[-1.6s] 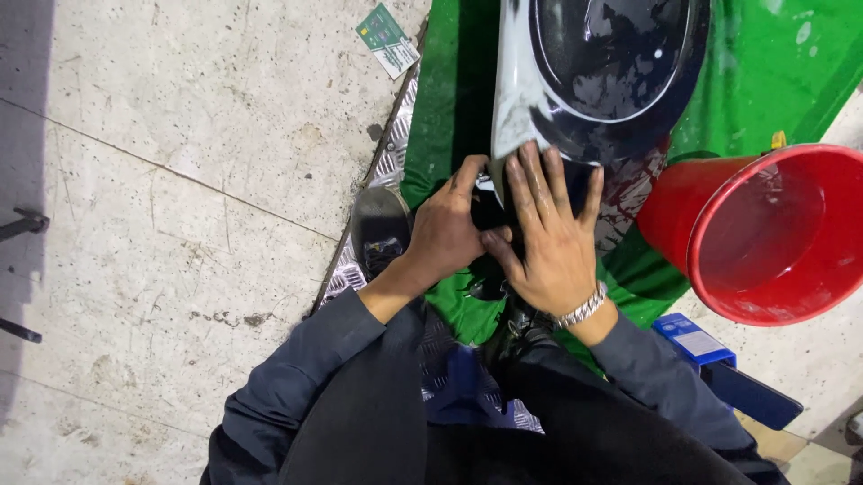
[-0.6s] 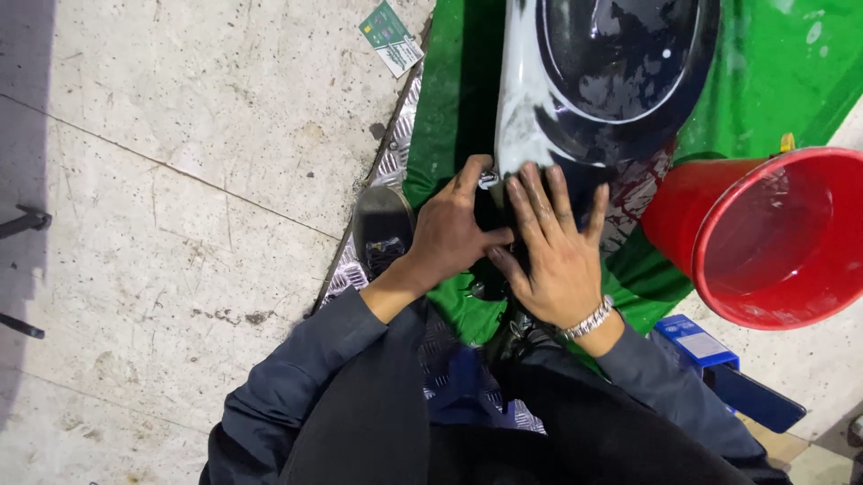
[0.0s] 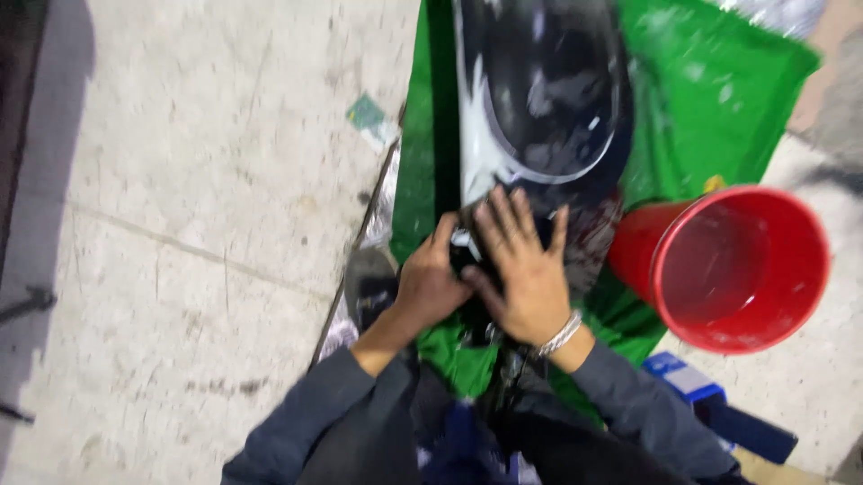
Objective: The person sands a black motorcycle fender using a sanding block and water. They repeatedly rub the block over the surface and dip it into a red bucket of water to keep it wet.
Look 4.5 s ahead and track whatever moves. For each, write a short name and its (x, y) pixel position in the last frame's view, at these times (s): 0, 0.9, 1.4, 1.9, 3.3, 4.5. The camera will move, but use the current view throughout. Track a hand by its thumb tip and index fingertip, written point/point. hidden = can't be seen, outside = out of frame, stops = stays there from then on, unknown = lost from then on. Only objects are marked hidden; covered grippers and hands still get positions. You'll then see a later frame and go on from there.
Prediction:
dark gray sanding block: (491, 220) (520, 256) (516, 262) (509, 251) (508, 253) (493, 240)
left hand: (475, 273)/(459, 217) (493, 287)/(464, 223) (469, 278)/(465, 217) (464, 274)/(466, 212) (475, 260)/(468, 215) (493, 253)/(459, 213)
right hand: (462, 268)/(476, 204) (484, 306)/(498, 246) (484, 309)/(498, 253) (476, 300)/(488, 244) (476, 299)/(483, 244) (529, 218)/(550, 172)

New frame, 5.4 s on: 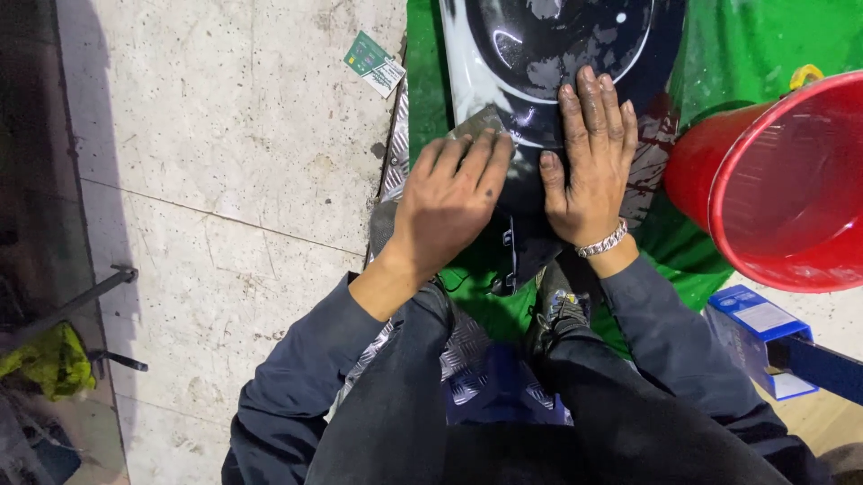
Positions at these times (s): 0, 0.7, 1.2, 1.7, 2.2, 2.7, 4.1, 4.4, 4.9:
dark gray sanding block: (481, 136) (488, 137) (494, 185) (478, 183) (484, 201) (484, 193) (476, 183) stops
left hand: (494, 164)/(502, 128) (489, 184)/(502, 140) (490, 215)/(508, 186) (479, 207)/(497, 189) (487, 215)/(507, 199) (489, 214)/(505, 194) (486, 209)/(501, 188) (487, 214)/(504, 193) (484, 210)/(501, 185)

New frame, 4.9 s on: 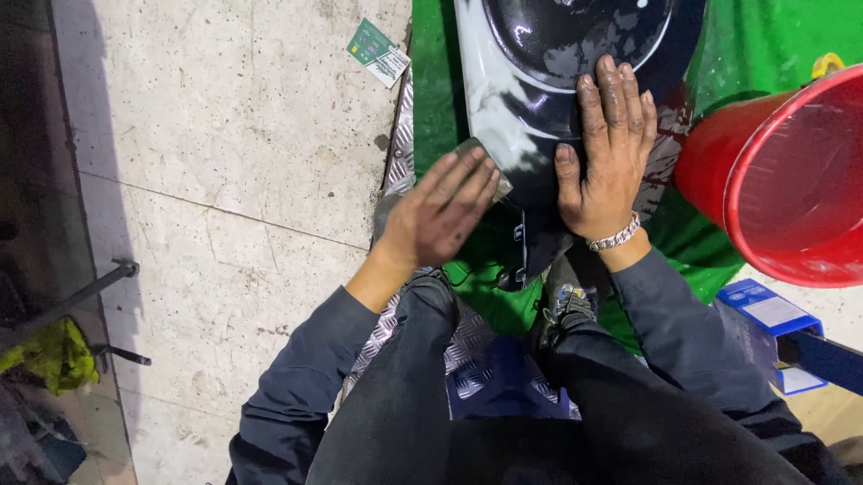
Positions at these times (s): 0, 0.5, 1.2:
dark gray sanding block: (479, 171) (484, 177) (487, 193)

